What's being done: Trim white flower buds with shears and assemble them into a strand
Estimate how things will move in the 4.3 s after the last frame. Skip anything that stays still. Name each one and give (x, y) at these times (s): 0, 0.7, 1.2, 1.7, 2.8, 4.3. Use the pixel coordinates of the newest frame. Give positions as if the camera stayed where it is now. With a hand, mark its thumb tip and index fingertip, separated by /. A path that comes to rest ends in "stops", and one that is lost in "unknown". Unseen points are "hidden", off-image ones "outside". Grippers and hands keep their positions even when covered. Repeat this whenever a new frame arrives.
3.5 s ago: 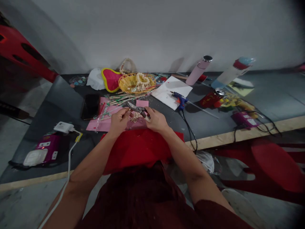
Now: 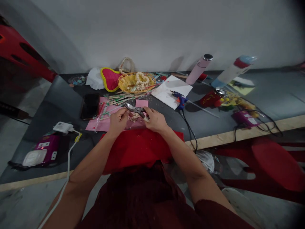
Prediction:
pruning shears: (140, 111) (140, 111) (140, 111) (140, 111) (154, 106) (157, 109)
left hand: (129, 111)/(132, 116) (130, 112)/(133, 116) (129, 111)/(132, 117) (129, 111)/(133, 116) (128, 109)/(129, 108) (136, 119)/(139, 118)
right hand: (144, 119)/(143, 109) (143, 119)/(143, 106) (143, 119)/(143, 109) (143, 119)/(143, 106) (152, 113)/(158, 104) (140, 117)/(140, 121)

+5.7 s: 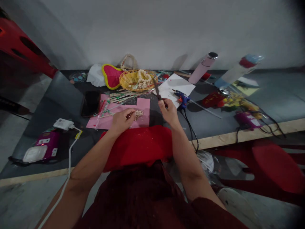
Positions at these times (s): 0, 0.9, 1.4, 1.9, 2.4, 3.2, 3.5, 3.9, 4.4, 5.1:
pruning shears: (160, 97) (153, 101) (141, 109) stops
thin pale stem: (131, 114) (127, 106) (126, 108) (126, 110) stops
left hand: (135, 114)/(136, 112) (130, 107)/(131, 106) (131, 107)/(132, 109) (132, 109)/(133, 112) (132, 110)/(135, 114) (134, 111)/(133, 116) (134, 111)/(133, 116) (134, 110)/(133, 114) (133, 110)/(135, 113) (133, 110)/(134, 116)
right hand: (159, 103)/(159, 104) (149, 112)/(148, 106) (145, 117)/(143, 111) (144, 117)/(143, 111) (145, 118)/(143, 105) (146, 118)/(144, 103) (146, 118)/(144, 103) (146, 117)/(143, 107) (147, 117)/(145, 103) (146, 116)/(145, 105)

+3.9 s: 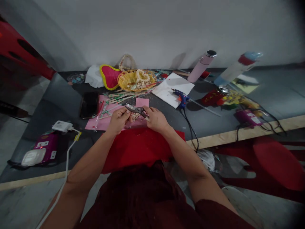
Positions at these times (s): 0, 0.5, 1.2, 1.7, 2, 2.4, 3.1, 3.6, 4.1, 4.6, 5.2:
thin pale stem: (126, 112) (128, 110) (127, 111) (128, 115) (127, 113) (127, 112) (128, 118) (126, 113) (127, 113) (127, 113) (129, 113)
left hand: (133, 110)/(132, 115) (131, 110)/(134, 113) (131, 111)/(133, 116) (135, 116)/(133, 118) (134, 112)/(133, 115) (132, 111)/(134, 115) (133, 119)/(132, 122) (131, 112)/(132, 117) (133, 112)/(133, 117) (133, 113)/(132, 117) (133, 114)/(134, 120)

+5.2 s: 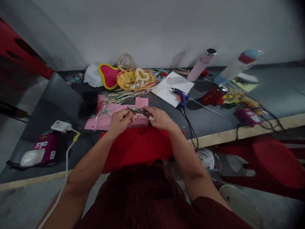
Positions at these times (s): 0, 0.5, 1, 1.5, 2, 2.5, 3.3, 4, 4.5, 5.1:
pruning shears: (143, 111) (140, 110) (142, 110) (154, 105) (156, 107) stops
thin pale stem: (129, 113) (126, 112) (128, 112) (126, 108) (125, 112) (119, 113) (129, 111) stops
left hand: (132, 113)/(134, 120) (133, 112)/(133, 116) (134, 113)/(134, 119) (131, 108)/(131, 109) (134, 117)/(137, 116) (135, 119)/(137, 118) (131, 112)/(132, 112) stops
right hand: (147, 117)/(142, 108) (146, 115)/(142, 107) (147, 116)/(142, 106) (152, 112)/(157, 102) (144, 111)/(143, 118) (139, 115)/(142, 123) (144, 116)/(137, 114) (150, 108)/(145, 107) (144, 116)/(138, 114) (146, 113)/(141, 111)

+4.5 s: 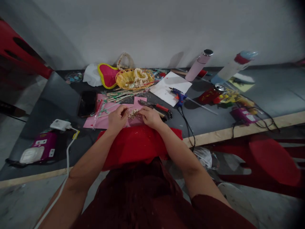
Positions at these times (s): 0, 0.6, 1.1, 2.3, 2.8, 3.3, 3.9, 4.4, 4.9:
pruning shears: (155, 106) (155, 106) (155, 106) (155, 106) (155, 106) (153, 104) (149, 100) (137, 105) (136, 105)
thin pale stem: (127, 109) (129, 110) (129, 109) (133, 112) (128, 109) (126, 108) (125, 106) (123, 106) (123, 107)
left hand: (129, 110)/(129, 111) (129, 111)/(130, 111) (130, 111)/(130, 111) (135, 114)/(136, 114) (130, 110)/(131, 110) (129, 109)/(129, 108) (126, 107)/(127, 106) (127, 106)/(127, 108) (127, 107)/(128, 109)
right hand: (143, 115)/(137, 113) (144, 112)/(140, 110) (142, 114)/(139, 113) (138, 113)/(136, 113) (146, 107)/(144, 108) (152, 110)/(155, 111) (147, 110)/(147, 106) (143, 115)/(141, 108) (143, 115)/(141, 109)

